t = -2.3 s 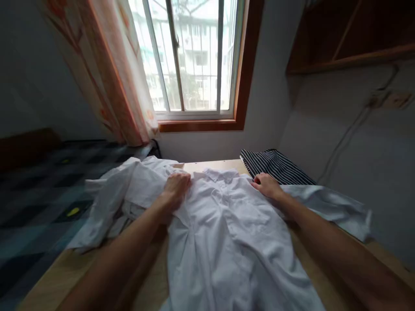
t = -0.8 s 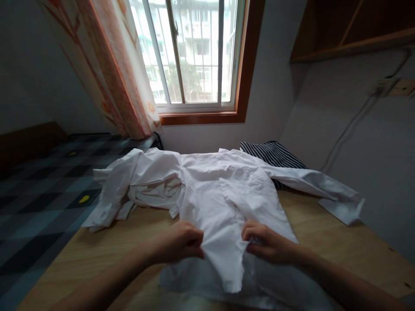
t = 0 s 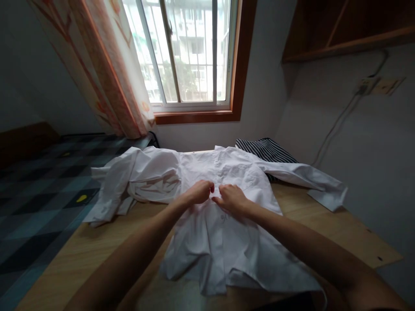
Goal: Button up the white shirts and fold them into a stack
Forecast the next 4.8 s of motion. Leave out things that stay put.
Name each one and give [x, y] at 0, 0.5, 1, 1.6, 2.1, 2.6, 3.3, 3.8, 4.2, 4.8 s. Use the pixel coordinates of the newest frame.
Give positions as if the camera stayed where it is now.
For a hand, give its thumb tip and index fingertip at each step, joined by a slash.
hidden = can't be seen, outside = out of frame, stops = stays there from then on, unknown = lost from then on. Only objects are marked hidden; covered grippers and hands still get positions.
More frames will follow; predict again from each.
left hand: [206, 195]/[213, 196] [221, 194]/[222, 195] [221, 189]/[224, 191] [221, 189]/[225, 188] [223, 188]/[223, 187] [224, 185]/[221, 185] [224, 184]/[220, 186] [221, 186]/[221, 187] stops
right hand: [216, 196]/[220, 193] [227, 191]/[227, 195] [229, 187]/[228, 185] [227, 184]/[226, 186] [226, 187]/[224, 188] [224, 189]/[219, 191] [223, 186]/[223, 189] [224, 187]/[222, 190] [225, 188]/[223, 190] [228, 185]/[228, 186]

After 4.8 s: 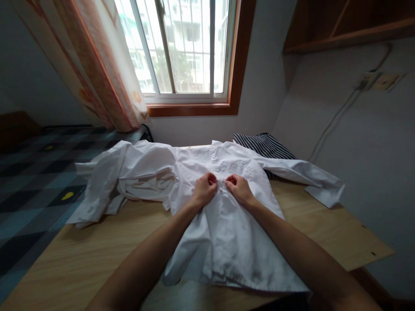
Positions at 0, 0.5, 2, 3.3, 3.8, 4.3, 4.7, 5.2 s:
white button-up shirt: [222, 202] [225, 209] [225, 212] [226, 211] [225, 211] [224, 209] [224, 205] [224, 202]
left hand: [215, 184]/[217, 182] [218, 290]/[211, 265] [218, 216]/[219, 217] [223, 211]/[220, 218] [223, 216]/[221, 221] [223, 215]/[222, 221] [224, 210]/[220, 217] [221, 213]/[219, 217]
right hand: [226, 182]/[226, 183] [239, 310]/[236, 278] [227, 215]/[227, 215] [230, 213]/[228, 216] [225, 218]/[222, 215] [224, 216]/[224, 215] [224, 215]/[224, 219] [222, 212]/[225, 215]

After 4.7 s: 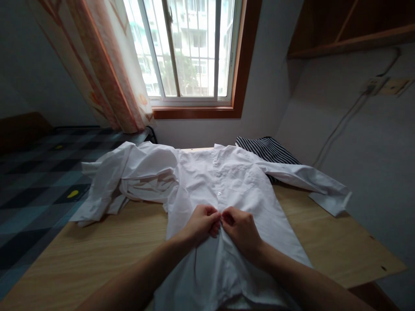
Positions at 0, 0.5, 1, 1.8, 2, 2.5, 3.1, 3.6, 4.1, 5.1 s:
white button-up shirt: [224, 209] [224, 206] [222, 204] [222, 199] [223, 197] [221, 207] [222, 210] [221, 208] [221, 207] [223, 202]
left hand: [224, 214]/[220, 221] [221, 217]/[219, 221] [223, 242]/[226, 216] [200, 228]/[212, 206] [193, 161]/[193, 151] [185, 162]/[184, 163] [196, 167]/[190, 168] [191, 157]/[190, 156] [203, 154]/[201, 154] [228, 228]/[231, 203]
right hand: [224, 219]/[223, 223] [222, 216]/[225, 219] [228, 215]/[223, 207] [245, 191]/[242, 183] [239, 155]/[243, 145] [248, 163]/[248, 163] [238, 162]/[240, 159] [242, 157]/[241, 157] [231, 156]/[230, 155] [278, 164]/[282, 155]

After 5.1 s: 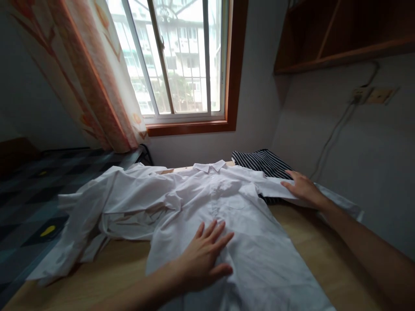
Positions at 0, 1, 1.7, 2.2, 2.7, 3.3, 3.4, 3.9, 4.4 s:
white button-up shirt: [224, 229] [223, 245] [221, 242] [224, 239] [223, 240] [223, 240] [219, 243] [214, 251] [211, 248]
left hand: [231, 271]/[233, 234] [223, 298]/[228, 246] [100, 208]/[97, 192] [87, 207]/[86, 214] unknown
right hand: [280, 180]/[283, 170] [251, 235]/[242, 214] [229, 277]/[223, 250] outside/[153, 263] outside/[153, 267] outside/[117, 307] [152, 289]/[152, 237] [217, 247]/[207, 220] [237, 248]/[220, 223]

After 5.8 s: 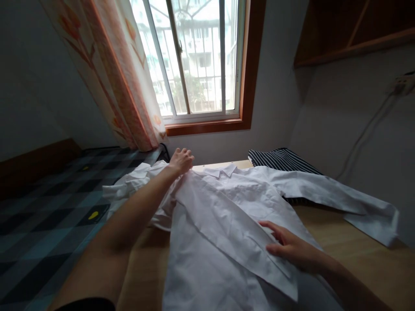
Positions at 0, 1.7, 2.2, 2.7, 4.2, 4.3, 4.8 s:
white button-up shirt: [232, 232] hidden [243, 239] [240, 236] [243, 246] stops
left hand: [195, 167]/[193, 163] [269, 288]/[277, 245] [271, 273]/[279, 269] [280, 299]/[284, 256] [229, 196]/[228, 180] [224, 190]/[221, 174] [191, 271]/[200, 265]

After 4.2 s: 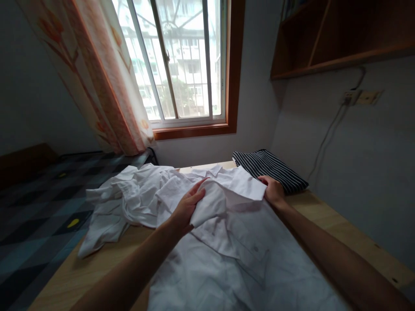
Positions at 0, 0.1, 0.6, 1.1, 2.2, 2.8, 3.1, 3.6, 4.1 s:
white button-up shirt: [224, 235] [224, 235] [224, 233] [222, 232] [241, 223] [237, 226] [236, 225] [233, 219] [229, 220]
left hand: [208, 189]/[209, 177] [203, 184]/[202, 172] [175, 257]/[184, 252] [189, 298]/[193, 292] [226, 235]/[228, 216] [189, 185]/[184, 183] [181, 194]/[179, 191] [175, 193]/[174, 198] [174, 191]/[174, 190]
right hand: [261, 183]/[258, 178] [265, 179]/[262, 177] [269, 189]/[265, 188] [272, 185]/[268, 184] [248, 177]/[248, 169] [240, 187]/[242, 179] [195, 179]/[196, 173] [184, 173]/[185, 174] [189, 169]/[190, 165]

